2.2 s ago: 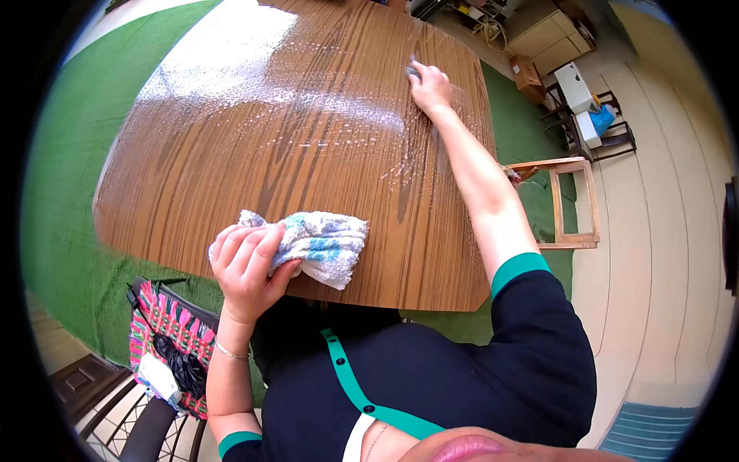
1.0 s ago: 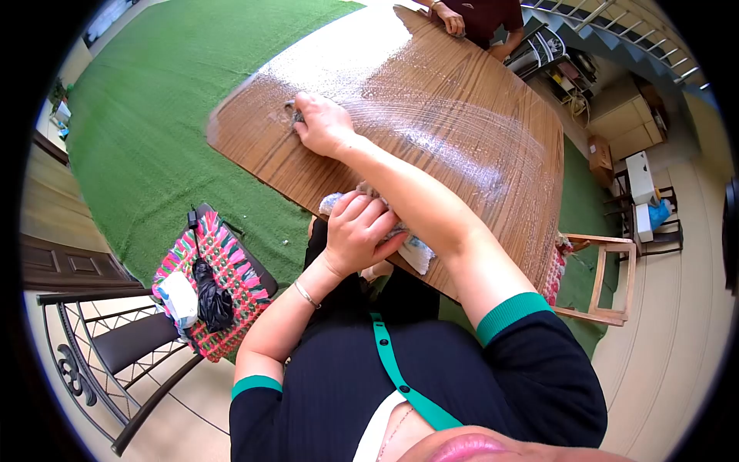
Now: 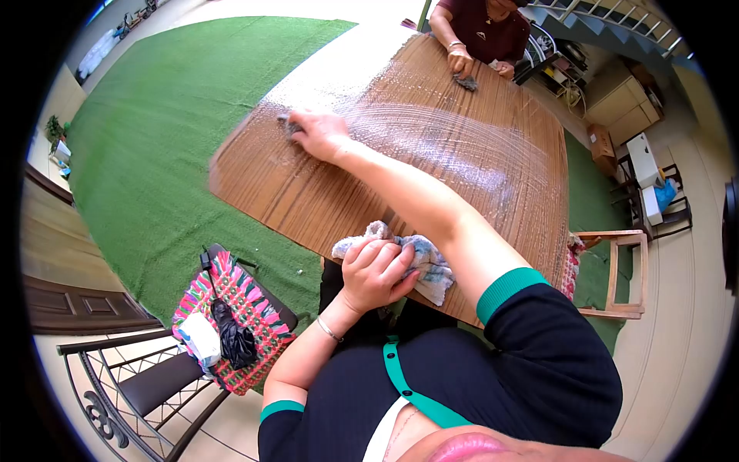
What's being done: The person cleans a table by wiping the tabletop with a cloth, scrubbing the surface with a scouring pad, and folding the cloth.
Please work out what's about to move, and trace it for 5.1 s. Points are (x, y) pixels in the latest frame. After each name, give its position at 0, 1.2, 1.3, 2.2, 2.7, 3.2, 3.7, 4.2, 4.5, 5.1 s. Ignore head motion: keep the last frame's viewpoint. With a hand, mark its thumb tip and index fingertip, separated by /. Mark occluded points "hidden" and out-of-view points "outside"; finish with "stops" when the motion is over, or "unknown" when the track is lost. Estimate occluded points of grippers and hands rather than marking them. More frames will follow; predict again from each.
gray scouring pad: (290, 126) (277, 136) (314, 84) (255, 208) (268, 137) (510, 147) (256, 178) (565, 192) (530, 155) (267, 143)
right hand: (291, 135)/(293, 124) (286, 142)/(275, 129) (315, 92)/(313, 79) (267, 217)/(250, 203) (269, 146)/(267, 130) (501, 148)/(512, 141) (266, 186)/(259, 170) (560, 196)/(570, 191) (525, 156)/(532, 151) (276, 154)/(273, 136)

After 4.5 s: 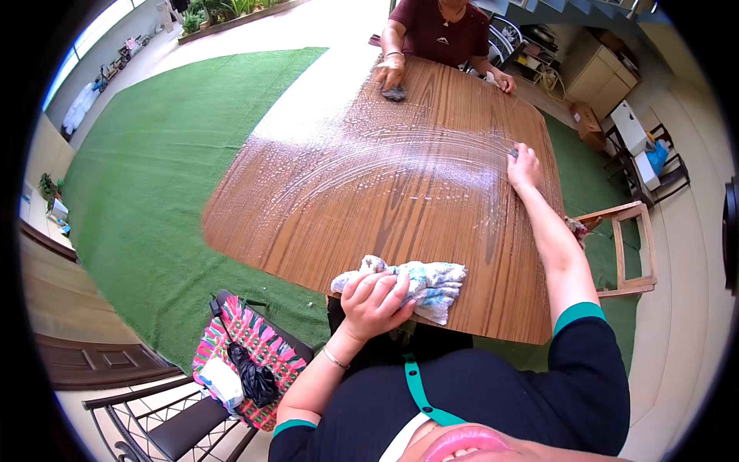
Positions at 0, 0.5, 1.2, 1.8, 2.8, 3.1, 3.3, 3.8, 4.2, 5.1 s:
gray scouring pad: (514, 154) (253, 191) (348, 98) (270, 104) (286, 89) (226, 181) (244, 199) (325, 101) (296, 169) (369, 128)
left hand: (414, 295)/(407, 278) (414, 299)/(404, 281) (412, 297)/(407, 281) (393, 289)/(403, 279) (387, 290)/(396, 282) (389, 293)/(399, 283) (390, 290)/(399, 282) (402, 299)/(401, 283) (410, 303)/(402, 279) (370, 153)/(367, 137)
right hand: (509, 156)/(516, 149) (263, 201)/(257, 184) (353, 108)/(354, 100) (274, 102)/(271, 95) (283, 93)/(286, 86) (238, 193)/(231, 181) (262, 204)/(244, 195) (325, 107)/(325, 95) (309, 176)/(299, 165) (379, 135)/(372, 123)

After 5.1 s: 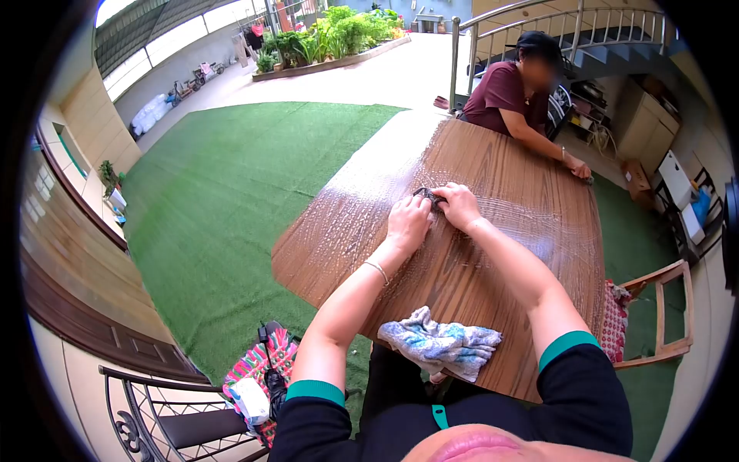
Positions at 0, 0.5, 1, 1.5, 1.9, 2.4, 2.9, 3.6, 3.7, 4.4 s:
white and blue cloth: (441, 344) (441, 344) (441, 344) (441, 344) (441, 344) (441, 344) (452, 344) (250, 346) (247, 350) (251, 355)
gray scouring pad: (430, 198) (441, 205) (474, 298) (463, 200) (467, 200) (535, 321) (410, 276) (511, 333) (454, 318) (476, 350)
left hand: (429, 221)/(427, 205) (430, 214)/(436, 203) (463, 299)/(467, 288) (455, 197)/(457, 194) (459, 198)/(461, 193) (493, 333)/(506, 301) (429, 354)/(444, 338) (252, 355)/(241, 346) (247, 361)/(236, 352) (249, 371)/(241, 365)
right hand: (438, 204)/(433, 193) (443, 213)/(444, 203) (479, 307)/(477, 292) (462, 203)/(465, 194) (465, 205)/(468, 194) (541, 332)/(547, 321) (415, 284)/(413, 269) (523, 343)/(515, 329) (468, 328)/(456, 314) (489, 361)/(473, 350)

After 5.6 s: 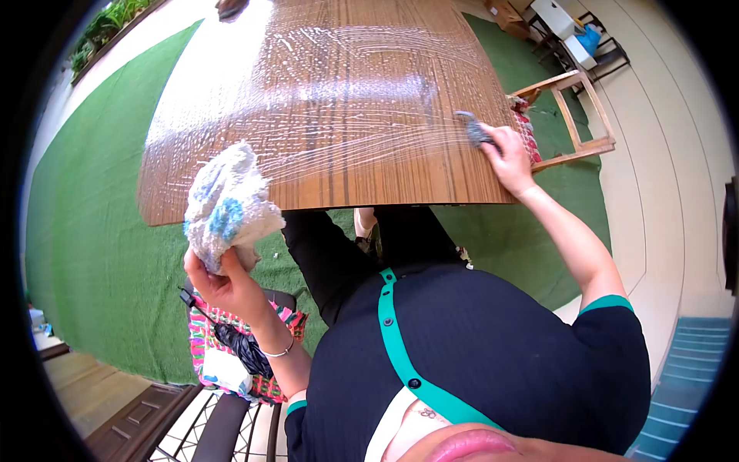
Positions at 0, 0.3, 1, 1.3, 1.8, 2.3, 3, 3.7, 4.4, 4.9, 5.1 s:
white and blue cloth: (229, 208) (320, 174) (387, 167) (389, 172) (387, 173) (387, 169) (388, 173) (383, 172) (355, 184) (365, 178) (362, 183)
gray scouring pad: (477, 132) (440, 152) (508, 138) (462, 52) (321, 113) (446, 61) (477, 75) (364, 42) (274, 55) (340, 47) (385, 36)
left hand: (221, 245)/(202, 239) (297, 197)/(276, 180) (366, 181)/(373, 152) (397, 192)/(376, 169) (386, 182)/(374, 173) (412, 171)/(403, 151) (412, 173)/(402, 158) (412, 174)/(399, 160) (400, 178)/(385, 175) (407, 179)/(386, 173) (397, 181)/(391, 176)
right hand: (485, 146)/(483, 127) (448, 170)/(445, 146) (510, 149)/(507, 129) (462, 56)/(461, 44) (333, 111)/(316, 99) (443, 64)/(446, 54) (471, 82)/(472, 70) (366, 53)/(363, 39) (273, 62)/(266, 48) (342, 52)/(335, 38) (386, 41)/(383, 28)

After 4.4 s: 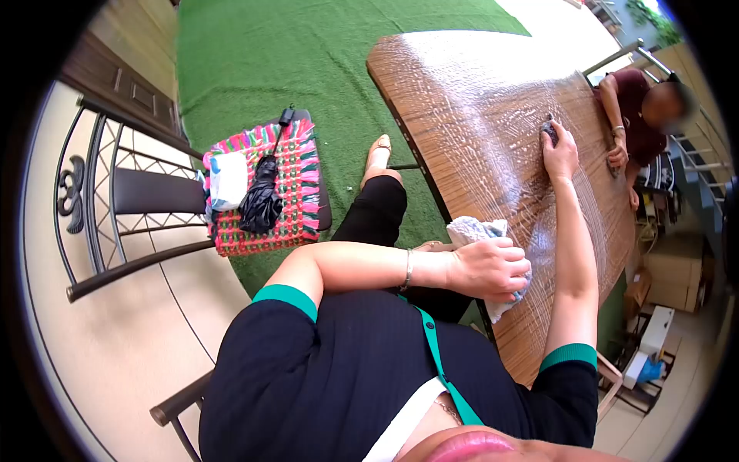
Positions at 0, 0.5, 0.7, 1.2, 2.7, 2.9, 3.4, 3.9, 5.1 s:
gray scouring pad: (550, 131) (575, 185) (593, 215) (594, 214) (592, 215) (592, 216) (572, 185) (541, 147) (570, 150)
black folded umbrella: (262, 200) (262, 200) (262, 200) (262, 200) (269, 216) (250, 209) (238, 222) (242, 229) (242, 229)
white and blue tissue pack: (227, 180) (227, 180) (227, 180) (227, 180) (227, 180) (213, 189) (222, 184) stops
left hand: (509, 291)/(509, 279) (509, 297)/(510, 279) (508, 291)/(513, 285) (516, 293)/(510, 278) (272, 220)/(254, 220) (247, 213)/(232, 215) (254, 244)/(229, 236) (229, 147)/(217, 141) (378, 233)/(372, 232)
right hand: (544, 132)/(553, 120) (572, 189)/(580, 177) (589, 218)/(598, 209) stops

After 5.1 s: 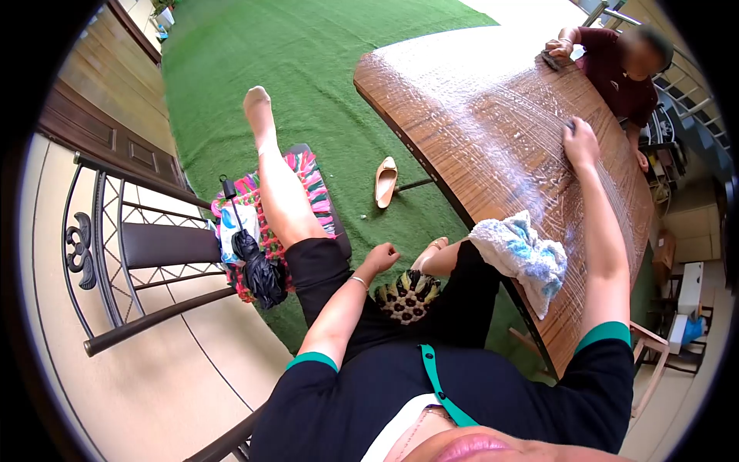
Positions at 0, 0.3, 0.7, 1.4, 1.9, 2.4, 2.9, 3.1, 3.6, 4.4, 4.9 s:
gray scouring pad: (570, 126) (440, 78) (608, 192) (468, 60) (626, 194) (587, 122) (474, 51) (569, 116) (613, 204) (600, 185) (597, 215)
left hand: (400, 254)/(393, 254) (396, 262)/(390, 260) (400, 268)/(393, 263) (395, 271)/(388, 266) (393, 273)/(387, 269) (397, 274)/(390, 269) (399, 273)/(392, 268) (405, 272)/(400, 266) (414, 268)/(409, 259) (405, 270)/(400, 264) (407, 270)/(402, 263)
right hand: (566, 125)/(573, 118) (449, 85)/(449, 73) (603, 195)/(611, 188) (469, 68)/(468, 62) (622, 197)/(627, 197) (583, 123)/(587, 122) (471, 59)/(476, 51) (563, 122)/(569, 115) (606, 201)/(616, 198) (595, 189)/(604, 184) (592, 211)/(601, 209)

